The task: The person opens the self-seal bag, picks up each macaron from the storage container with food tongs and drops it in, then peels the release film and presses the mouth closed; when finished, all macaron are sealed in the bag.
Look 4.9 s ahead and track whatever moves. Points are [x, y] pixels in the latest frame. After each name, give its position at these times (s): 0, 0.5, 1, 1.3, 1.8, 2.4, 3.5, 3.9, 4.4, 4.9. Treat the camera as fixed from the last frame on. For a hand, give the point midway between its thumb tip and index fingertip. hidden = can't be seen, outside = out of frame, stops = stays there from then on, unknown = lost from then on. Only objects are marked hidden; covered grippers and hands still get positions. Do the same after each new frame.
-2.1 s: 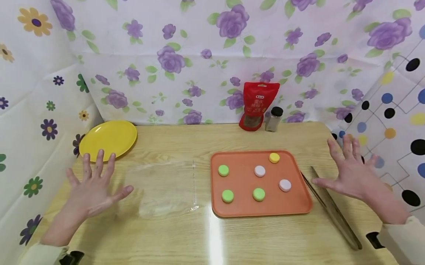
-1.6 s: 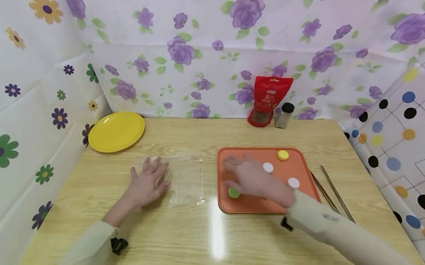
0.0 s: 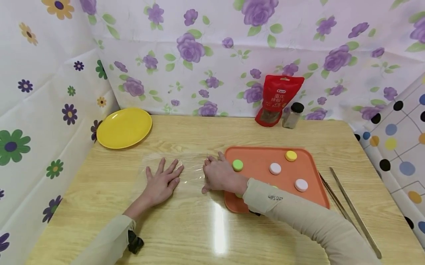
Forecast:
clear plastic self-seal bag: [174, 179] [174, 178] [174, 177] [174, 176] [177, 174] [180, 171] stops
metal food tongs: [349, 211] [349, 211] [349, 211] [349, 211] [349, 211] [349, 211] [346, 209] [346, 209] [345, 208] [292, 188]
pale pink macaron: [301, 185] [301, 185] [301, 185] [301, 185] [301, 185] [301, 185] [301, 185] [303, 183] [299, 181] [249, 174]
right hand: [203, 181] [202, 180] [202, 179] [202, 179] [206, 178] [343, 187] [341, 207] [337, 204] [332, 201] [284, 185]

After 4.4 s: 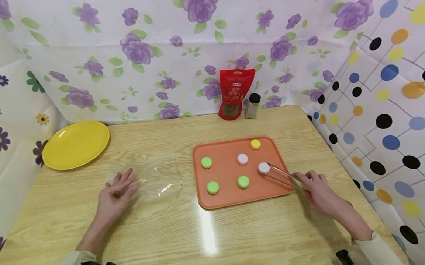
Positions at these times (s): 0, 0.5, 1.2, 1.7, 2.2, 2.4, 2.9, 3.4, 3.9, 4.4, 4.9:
metal food tongs: [304, 185] [257, 176] [199, 171] [175, 176] [170, 175] [171, 176] [215, 170] [284, 165] [294, 158] stops
pale pink macaron: [264, 168] [216, 170] [156, 180] [145, 190] [134, 200] stops
right hand: [293, 181] [249, 174] [191, 172] [170, 177] [164, 179] [166, 179] [207, 170] [274, 164] [287, 158] [281, 154] [281, 154]

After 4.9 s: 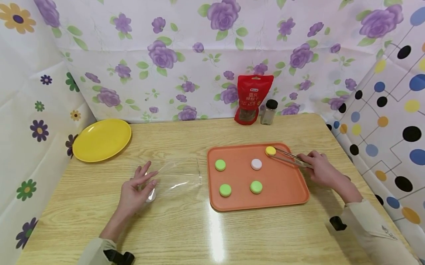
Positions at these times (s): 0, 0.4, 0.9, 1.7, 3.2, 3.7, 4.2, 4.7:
metal food tongs: [308, 165] [302, 164] [269, 170] [213, 172] [195, 175] [247, 172] [286, 174] [298, 173]
yellow macaron: [270, 151] [262, 152] [227, 165] [173, 180] [151, 183] stops
right hand: [297, 161] [290, 162] [258, 168] [204, 172] [190, 174] [238, 169] [276, 171] [288, 169]

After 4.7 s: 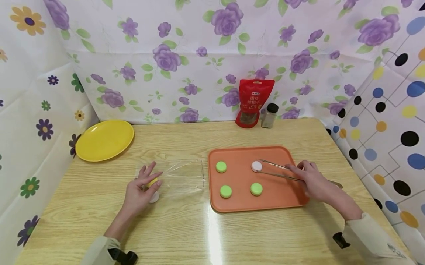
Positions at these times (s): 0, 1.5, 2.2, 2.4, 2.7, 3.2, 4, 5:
metal food tongs: [297, 175] [294, 174] [288, 173] [280, 172] [267, 172] [237, 173] [204, 173] [195, 173]
pale pink macaron: [256, 166] [256, 167] [248, 166] [240, 167] [227, 170] [197, 176] [166, 177] [158, 171]
right hand: [289, 172] [282, 172] [275, 170] [268, 171] [255, 170] [227, 173] [196, 173] [187, 173]

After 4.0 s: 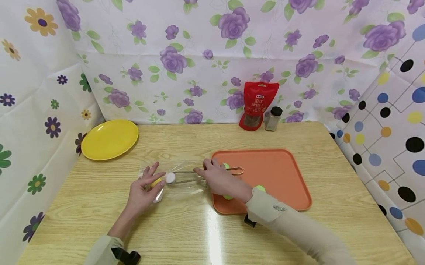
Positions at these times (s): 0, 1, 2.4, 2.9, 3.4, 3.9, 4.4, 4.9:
metal food tongs: [207, 174] [199, 174] [270, 175] [261, 173] [260, 173] [253, 173] [224, 175] [205, 179]
pale pink macaron: [170, 177] [162, 171] stops
green macaron: [226, 166] [226, 166] [226, 166] [226, 166] [225, 170] [215, 172] [186, 180] [169, 186]
right hand: [199, 174] [190, 174] [260, 173] [252, 170] [250, 171] [241, 171] [215, 176] [198, 178]

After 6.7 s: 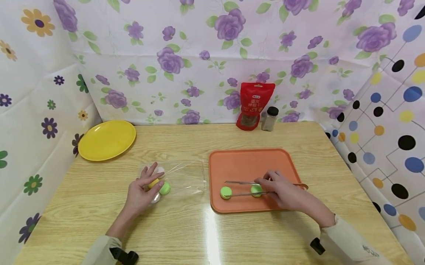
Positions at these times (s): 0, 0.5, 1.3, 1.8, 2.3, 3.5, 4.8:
metal food tongs: [266, 188] [267, 190] [264, 186] [248, 178] [217, 173] [215, 172] [300, 198]
green macaron: [226, 192] [226, 192] [224, 188] [209, 178] [179, 175] [169, 177] [169, 177]
right hand: [256, 186] [257, 188] [254, 184] [239, 177] [210, 173] [209, 170] [288, 195]

